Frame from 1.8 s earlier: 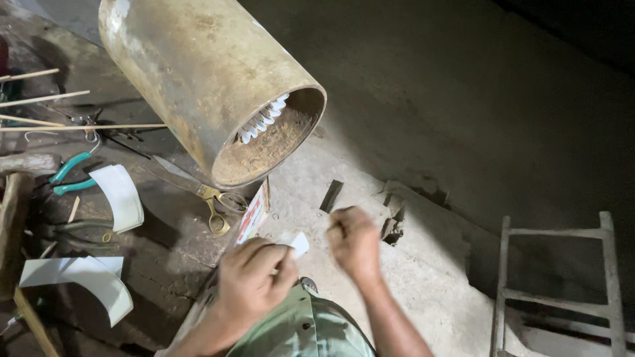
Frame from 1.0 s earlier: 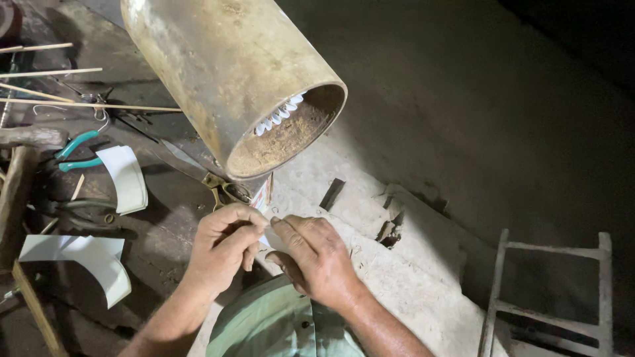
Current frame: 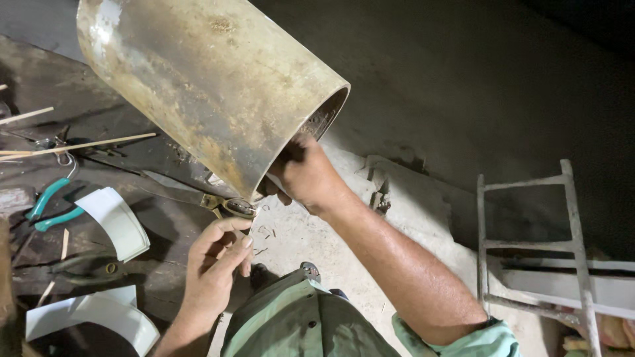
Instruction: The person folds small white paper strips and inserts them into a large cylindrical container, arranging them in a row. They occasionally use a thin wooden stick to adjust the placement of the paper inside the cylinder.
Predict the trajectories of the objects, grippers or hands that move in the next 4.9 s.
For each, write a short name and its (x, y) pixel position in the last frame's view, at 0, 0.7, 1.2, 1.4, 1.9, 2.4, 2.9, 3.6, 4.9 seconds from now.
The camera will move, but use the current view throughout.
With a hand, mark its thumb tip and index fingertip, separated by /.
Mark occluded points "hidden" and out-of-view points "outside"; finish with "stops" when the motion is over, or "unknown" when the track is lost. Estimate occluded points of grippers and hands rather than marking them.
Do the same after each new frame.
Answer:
white paper strip: (276, 182) (278, 173) (279, 166) (264, 164) hidden hidden hidden hidden hidden
left hand: (246, 241)/(249, 227) (121, 166)/(126, 157) (97, 49)/(96, 47) (115, 42)/(108, 39) (117, 14)/(111, 11) (118, 22)/(113, 18) (116, 31)/(111, 24) (82, 229)/(72, 218) (95, 202)/(67, 194)
right hand: (283, 175)/(261, 150) (265, 171)/(267, 151) (290, 191)/(293, 179) (273, 181)/(269, 172) (257, 169)/(261, 162) (260, 160)/(265, 155) (257, 168)/(264, 159) (323, 240)/(324, 235) (254, 279)/(240, 261)

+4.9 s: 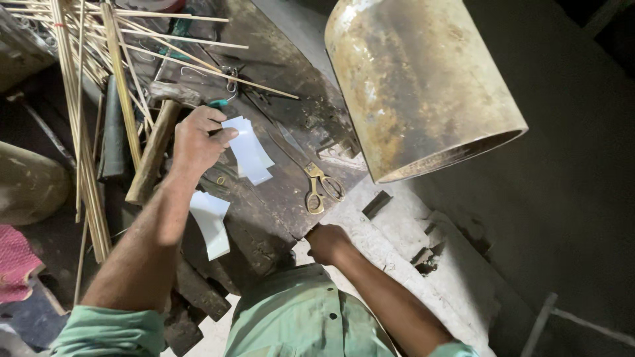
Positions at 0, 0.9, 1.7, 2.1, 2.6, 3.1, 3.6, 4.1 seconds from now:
white paper strip: (248, 144) (365, 301) (423, 344) (403, 318) (413, 274) (373, 287) (392, 281) (421, 260)
left hand: (241, 126)/(227, 112) (364, 258)/(367, 254) (436, 297)/(438, 286) (425, 279)/(419, 273) (400, 236)/(391, 234) (389, 280)/(378, 276) (400, 275)/(387, 272) (414, 307)/(426, 294)
right hand: (305, 255)/(301, 233) (384, 261)/(374, 250) (445, 297)/(446, 294) (428, 278)/(426, 273) (430, 252)/(430, 248) (402, 284)/(404, 278) (402, 277)/(409, 269) (425, 249)/(429, 239)

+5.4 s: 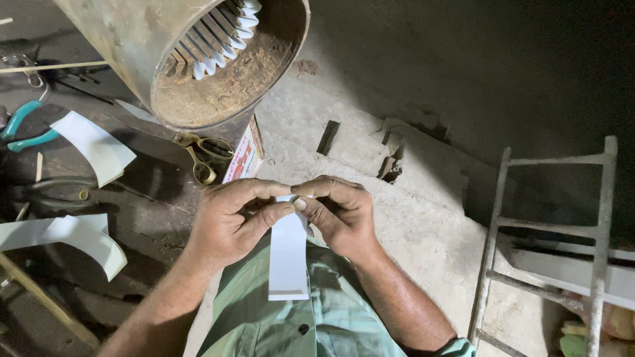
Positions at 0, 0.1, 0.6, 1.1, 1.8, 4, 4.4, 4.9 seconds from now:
large beige metal cylinder: (193, 50) (193, 50) (193, 50) (193, 50) (193, 50) outside outside outside
white paper strip: (289, 250) (288, 250) (289, 251) (281, 232) (282, 228) (299, 62) (291, 26) (255, 66)
left hand: (289, 209)/(287, 192) (288, 208)/(287, 195) (284, 205)/(279, 199) (253, 190)/(252, 187) (277, 225)/(270, 225) outside outside outside
right hand: (300, 202)/(296, 193) (299, 203)/(296, 195) (294, 201)/(293, 198) (300, 180)/(294, 173) (294, 223)/(289, 215) (304, 53)/(315, 23) (282, 55)/(297, 16) (257, 84)/(261, 66)

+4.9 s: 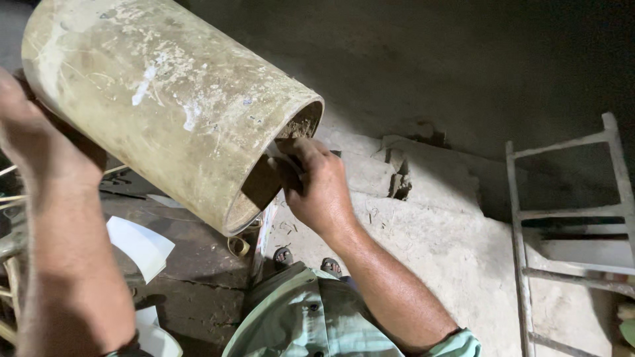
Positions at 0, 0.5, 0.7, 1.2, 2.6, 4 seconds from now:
white paper strip: (278, 154) hidden hidden hidden (261, 152) hidden
left hand: outside/(50, 32) (52, 69)/(91, 49) (107, 101)/(110, 73) (110, 105)/(103, 76) (54, 45)/(102, 42) (143, 20)/(148, 17)
right hand: (282, 169)/(283, 152) (273, 180)/(271, 147) (276, 174)/(269, 148) (288, 166)/(264, 131) (280, 179)/(277, 163) (262, 166)/(262, 148)

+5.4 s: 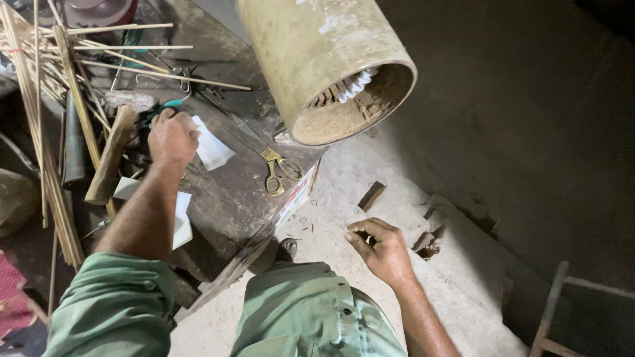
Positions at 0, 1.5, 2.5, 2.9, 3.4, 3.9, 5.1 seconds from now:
white paper strip: (210, 145) (335, 251) (323, 258) (308, 229) (324, 221) (347, 195) (347, 239)
left hand: (206, 124)/(197, 114) (330, 208)/(329, 189) (326, 203)/(318, 206) (305, 198)/(305, 197) (324, 223)/(316, 220) (341, 195)/(336, 190) (349, 195)/(354, 187)
right hand: (347, 237)/(351, 229) (339, 205)/(339, 194) (334, 202)/(337, 199) (342, 202)/(338, 190) (337, 219)/(337, 210) (357, 193)/(360, 196) (363, 203)/(357, 194)

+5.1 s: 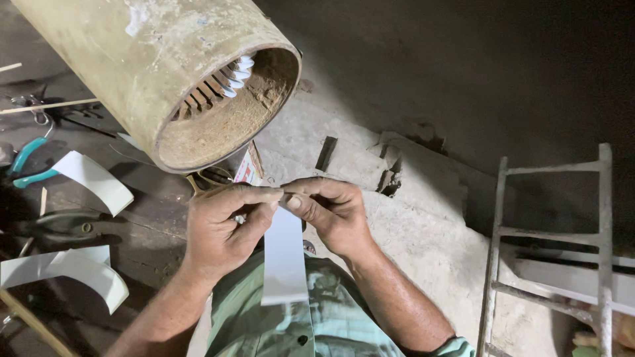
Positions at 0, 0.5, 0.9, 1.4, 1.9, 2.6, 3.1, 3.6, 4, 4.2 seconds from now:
white paper strip: (284, 253) (285, 256) (282, 258) (268, 216) (281, 226) (271, 212) (267, 192) (236, 211) (246, 150) (243, 119)
left hand: (273, 202)/(276, 191) (278, 211)/(276, 198) (274, 206)/(274, 204) (256, 184)/(249, 183) (277, 213)/(273, 211) (266, 197)/(256, 202) (252, 197)/(253, 191) (227, 206)/(232, 201) (147, 180)/(155, 169) (45, 122)/(61, 126)
right hand: (293, 203)/(284, 194) (291, 206)/(289, 200) (286, 202)/(282, 197) (297, 182)/(293, 175) (277, 210)/(272, 201) (279, 200)/(279, 197) (280, 195)/(282, 188) (248, 238)/(245, 194) (251, 175)/(260, 150) (245, 134)/(253, 119)

